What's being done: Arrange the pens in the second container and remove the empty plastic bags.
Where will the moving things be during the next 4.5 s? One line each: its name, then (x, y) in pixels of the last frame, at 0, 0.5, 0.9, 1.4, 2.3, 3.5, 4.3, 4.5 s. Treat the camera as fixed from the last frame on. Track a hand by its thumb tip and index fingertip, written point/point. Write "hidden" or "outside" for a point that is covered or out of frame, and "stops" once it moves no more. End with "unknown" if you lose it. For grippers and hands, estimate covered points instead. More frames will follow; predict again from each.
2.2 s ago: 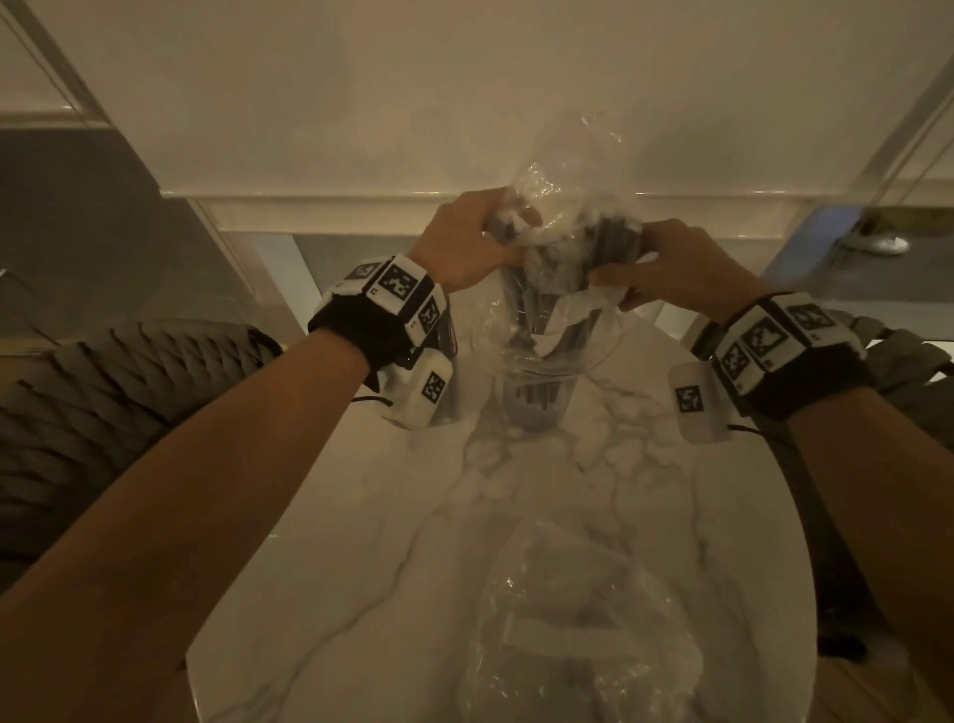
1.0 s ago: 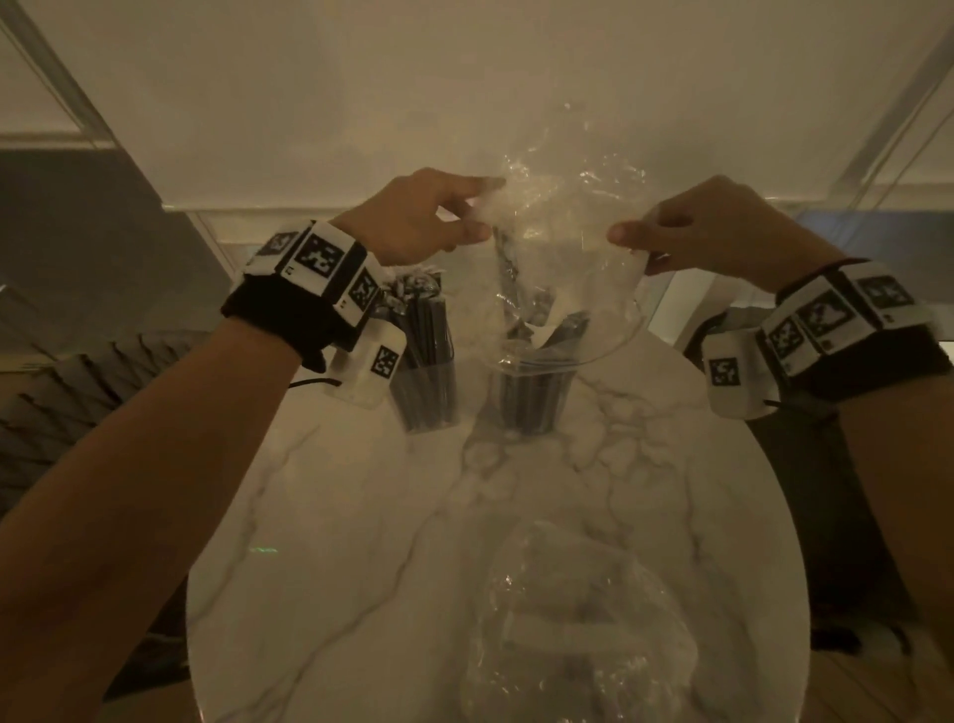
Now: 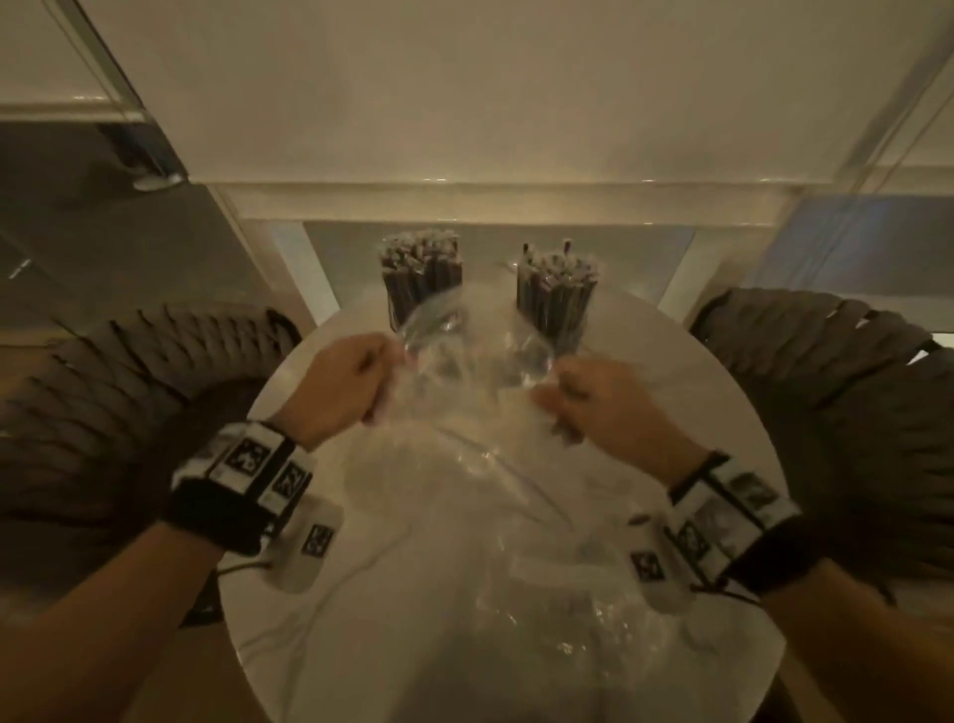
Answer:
clear plastic zip bag: (462, 410) (446, 512) stops
bundle of wrapped black pens: (553, 303) (553, 303) (551, 301) (556, 269) stops
left hand: (396, 341)/(407, 370) (397, 427)/(394, 417) (542, 341)/(520, 311) (570, 308)/(530, 267) (538, 292)/(510, 268) (526, 280)/(526, 279) (536, 294)/(549, 285) (536, 286)/(505, 252)
right hand: (532, 388)/(553, 406) (558, 417)/(559, 430) (557, 344)/(587, 292) (560, 294)/(566, 259) (551, 294)/(589, 263) (576, 257)/(570, 255) (563, 301)/(567, 289) (585, 274)/(579, 273)

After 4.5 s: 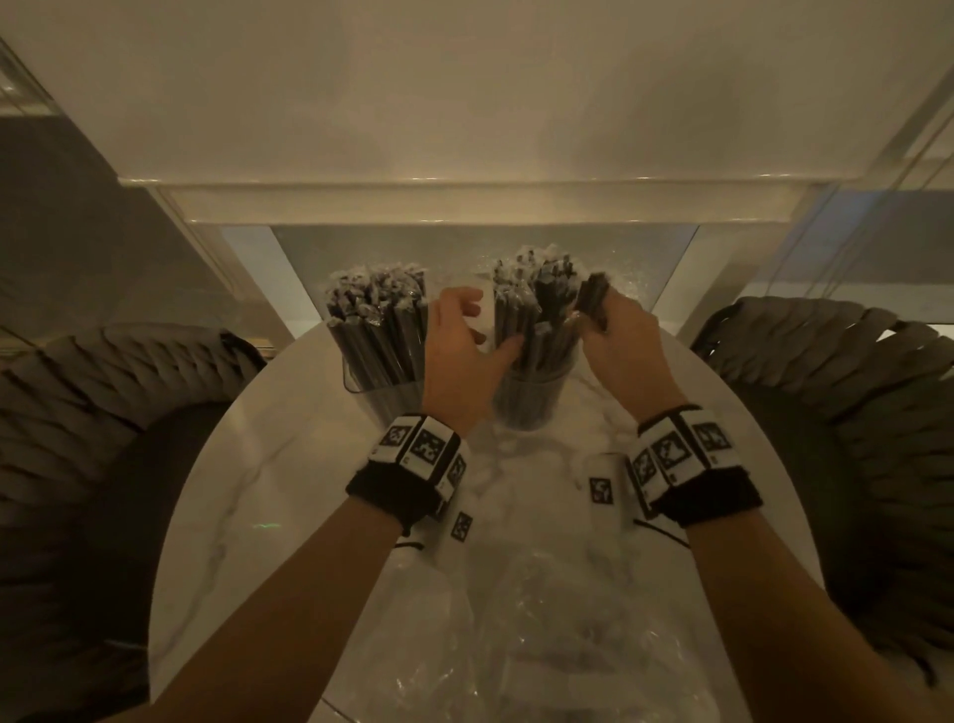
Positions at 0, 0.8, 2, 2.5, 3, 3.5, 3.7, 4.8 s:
left hand: (521, 335)/(482, 292) (537, 340)/(534, 306) (517, 311)/(515, 310) (520, 345)/(484, 318) (512, 324)/(514, 319) (520, 357)/(513, 346) (528, 332)/(528, 332) (559, 316)/(540, 263)
right hand: (582, 316)/(575, 313) (555, 316)/(555, 302) (580, 332)/(571, 337) (558, 357)/(575, 334) (564, 327)/(556, 327) (578, 358)/(577, 336) (556, 330)/(550, 331) (554, 295)/(549, 253)

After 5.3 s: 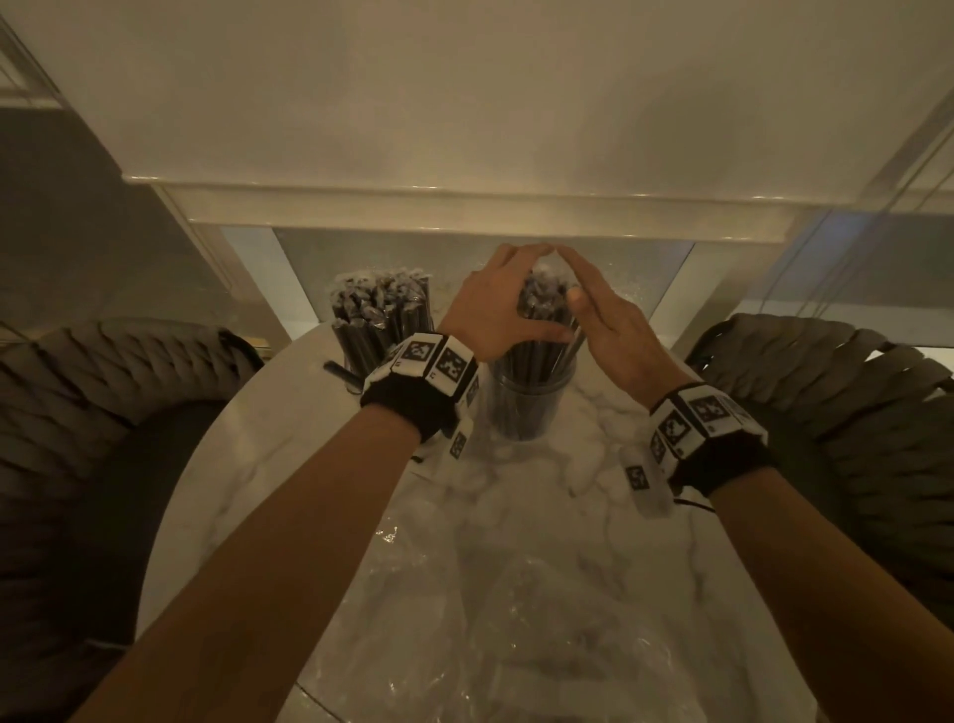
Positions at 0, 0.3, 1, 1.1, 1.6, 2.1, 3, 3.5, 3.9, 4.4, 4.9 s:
clear plastic bag with white strip: (581, 648) (581, 648) (581, 648) (581, 648) (581, 648) (581, 648) (581, 648) (581, 648) (581, 648) (581, 648) (600, 492)
bundle of wrapped black pens: (383, 328) (383, 328) (377, 354) (379, 354) (389, 347) (394, 346) (400, 347) (407, 345) (408, 348) (400, 350) (400, 350)
left hand: (574, 333)/(550, 249) (549, 283)/(521, 211) (353, 358)/(354, 355) (360, 341)/(361, 336) (406, 333)/(381, 347) (408, 353)/(391, 362) (367, 326)/(342, 301) (415, 353)/(373, 257) (401, 352)/(390, 291) (478, 507)/(498, 481) (559, 530)/(561, 525)
right hand: (575, 285)/(562, 246) (596, 259)/(579, 212) (397, 351)/(401, 347) (408, 335)/(414, 338) (420, 330)/(432, 338) (442, 337)/(448, 357) (393, 326)/(421, 324) (407, 340)/(448, 347) (439, 365)/(440, 369) (534, 664)/(517, 522) (578, 551)/(605, 474)

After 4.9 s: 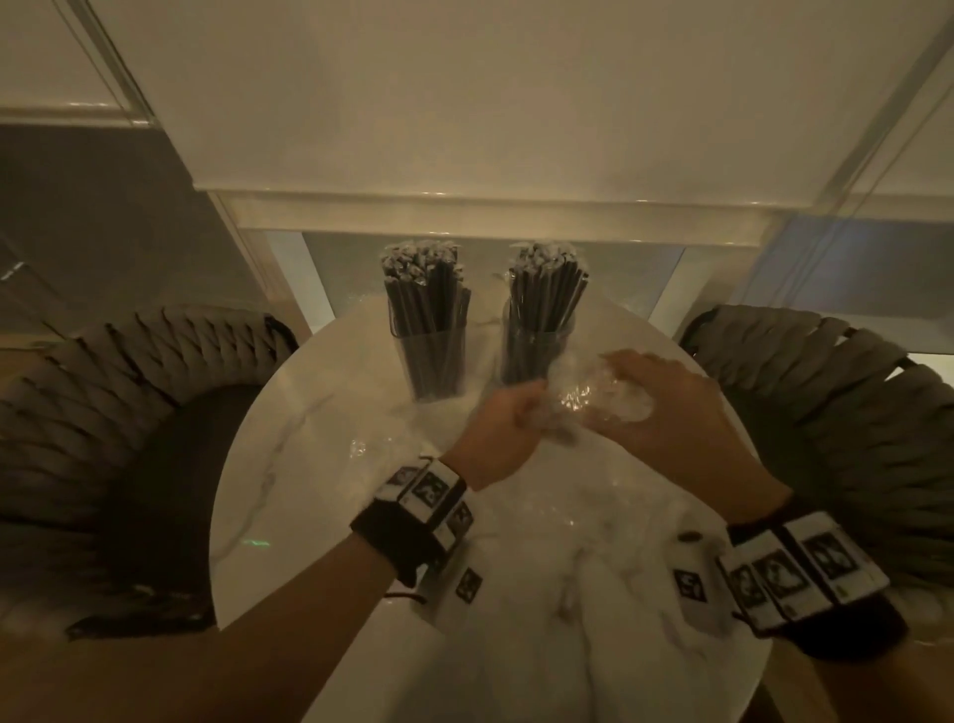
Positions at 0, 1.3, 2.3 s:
clear plastic zip bag: (410, 499) (419, 444) outside
clear plastic bag with white strip: (593, 400) (426, 455) outside
left hand: (561, 411)/(563, 412) (449, 516)/(399, 414) (847, 600)/(839, 582)
right hand: (575, 408)/(594, 362) (420, 460)/(414, 455) outside

